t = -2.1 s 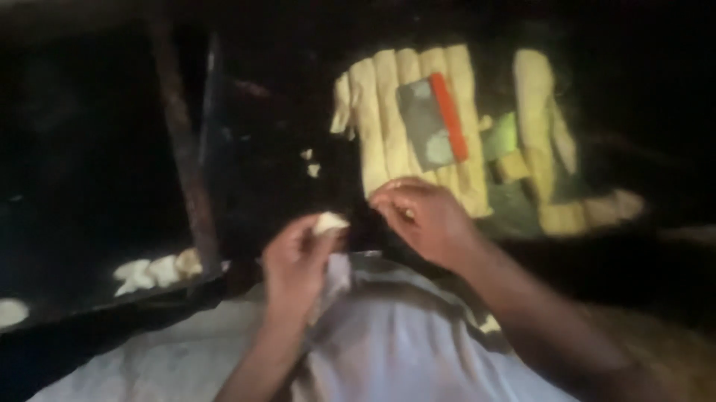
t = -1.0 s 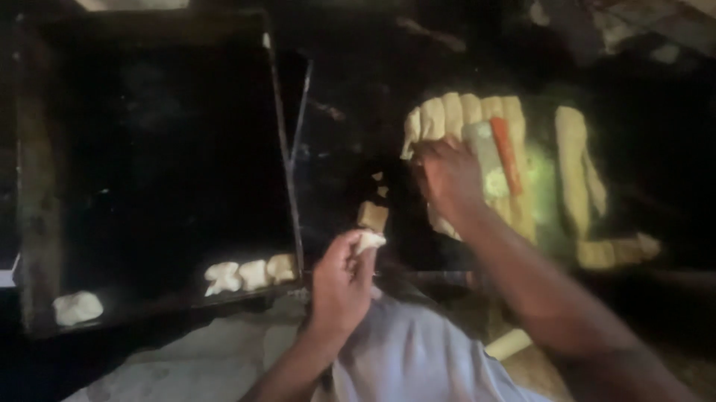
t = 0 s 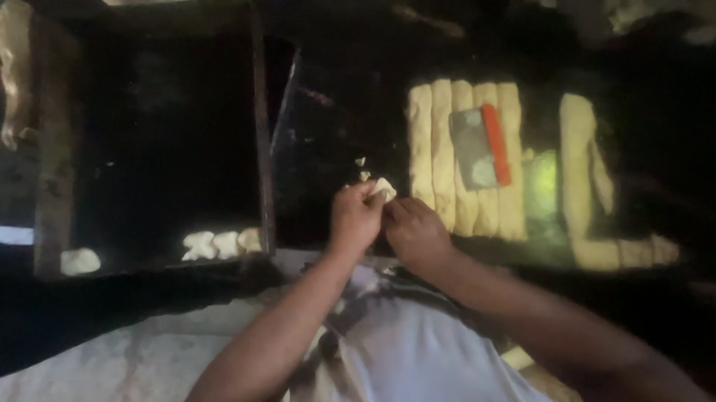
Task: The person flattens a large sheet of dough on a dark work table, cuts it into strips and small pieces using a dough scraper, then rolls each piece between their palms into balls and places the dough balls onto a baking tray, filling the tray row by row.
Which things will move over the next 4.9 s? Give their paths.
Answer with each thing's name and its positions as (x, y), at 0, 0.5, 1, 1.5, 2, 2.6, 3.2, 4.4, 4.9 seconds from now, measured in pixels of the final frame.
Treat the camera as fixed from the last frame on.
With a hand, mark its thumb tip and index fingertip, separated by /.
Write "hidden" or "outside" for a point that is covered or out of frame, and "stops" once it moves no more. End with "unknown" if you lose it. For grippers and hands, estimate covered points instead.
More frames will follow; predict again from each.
small dough piece: (383, 189) (392, 204) (406, 214) (391, 221) (400, 217) (375, 215) (312, 239) (248, 236) (242, 228)
thin ragged dough scrap: (410, 173) (414, 223) (375, 220) stops
left hand: (386, 191)/(383, 188) (388, 203)/(392, 195) (412, 232)/(417, 226) (401, 217)/(405, 211) (400, 229)/(386, 217) (381, 219)/(386, 208) (279, 252)/(258, 199) (241, 233)/(254, 222) (234, 210)/(235, 166)
right hand: (394, 238)/(392, 229) (427, 227)/(420, 218) (407, 220)/(406, 207) (419, 235)/(411, 224) (414, 215)/(416, 208) (397, 246)/(391, 233) (319, 233)/(315, 219) (464, 220)/(457, 204) (627, 266)/(621, 252)

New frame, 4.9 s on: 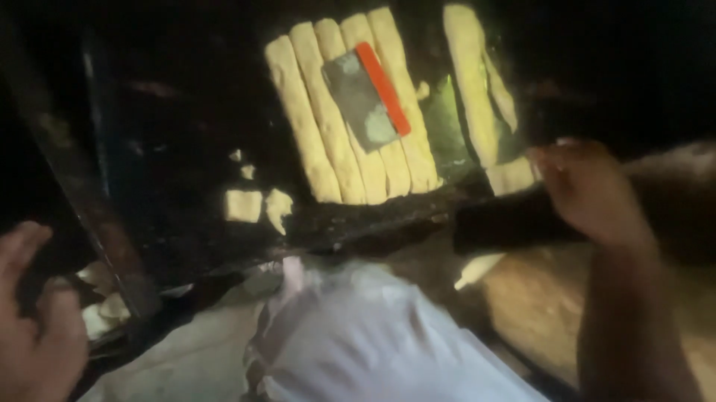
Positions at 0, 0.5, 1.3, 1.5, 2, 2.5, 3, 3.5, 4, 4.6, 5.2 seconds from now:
wide cut dough piece: (514, 175) (411, 237) (283, 270) (284, 259) (302, 238) (251, 238) (192, 282) (30, 327) (70, 288) (64, 275) (56, 274)
left hand: (67, 287)/(34, 234) (357, 261)/(349, 216) (285, 247)/(287, 236) (279, 245)/(282, 235) (296, 267)/(285, 252) (264, 249)/(262, 212) (197, 302)/(163, 257) (11, 349)/outside (61, 292)/(76, 270) (63, 292)/(53, 283) (40, 262)/(31, 269)
right hand: (542, 161)/(534, 148) (438, 222)/(437, 207) (326, 232)/(322, 218) (300, 284)/(296, 268) (317, 235)/(311, 222) (302, 255)/(269, 240) (231, 284)/(195, 263) (79, 285)/(53, 281) (266, 221)/(251, 206) (362, 217)/(356, 206) (386, 211)/(383, 198)

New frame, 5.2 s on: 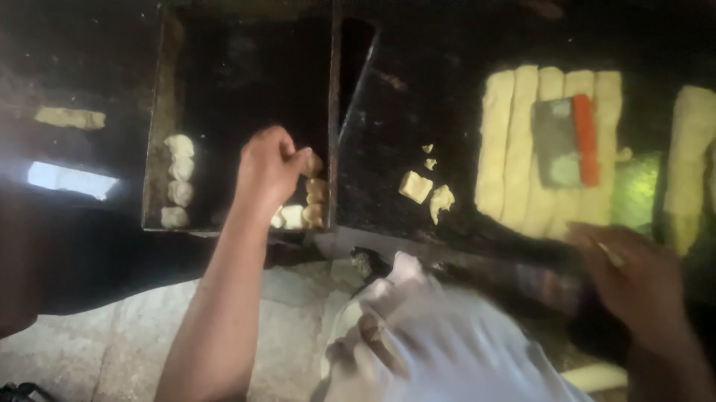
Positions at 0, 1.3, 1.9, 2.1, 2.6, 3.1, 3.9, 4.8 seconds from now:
thin ragged dough scrap: (441, 201) (441, 201) (441, 201) (444, 219) (451, 265) (460, 204) hidden hidden
wide cut dough piece: (312, 165) hidden (291, 176) stops
square cut dough piece: hidden outside (417, 224) (391, 193) (424, 208) (454, 214) (475, 210) (402, 218)
left hand: (305, 153)/(294, 155) (343, 161)/(348, 149) (414, 226)/(419, 215) (393, 201)/(391, 184) (423, 214)/(420, 199) (470, 226)/(467, 219) (468, 233)/(463, 230) (389, 231)/(396, 209)
right hand: (580, 241)/(580, 228) outside (462, 214)/(459, 202) (434, 220)/(428, 205) (456, 269)/(457, 263) (461, 208)/(458, 198) (471, 217)/(467, 205) (414, 210)/(397, 199)

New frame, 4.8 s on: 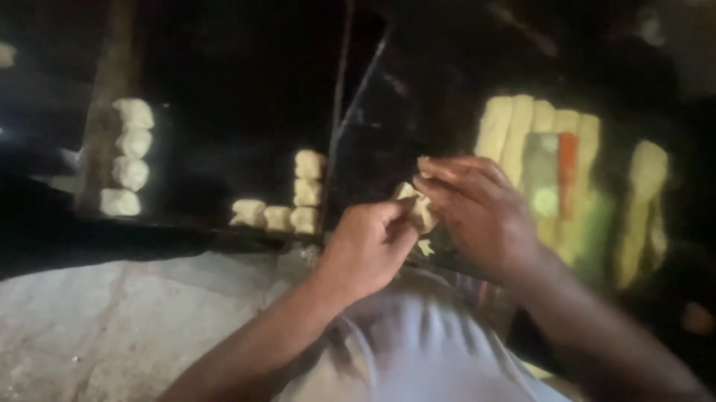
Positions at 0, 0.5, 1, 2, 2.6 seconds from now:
square cut dough piece: (421, 212) (351, 151) (351, 146) (329, 123) (329, 123)
small dough end piece: (698, 319) hidden hidden outside outside
left hand: (411, 223)/(418, 202) (308, 177)/(301, 134) (337, 148)/(355, 144) unknown
right hand: (437, 205)/(423, 192) (374, 154)/(373, 148) (481, 187)/(466, 172) outside outside

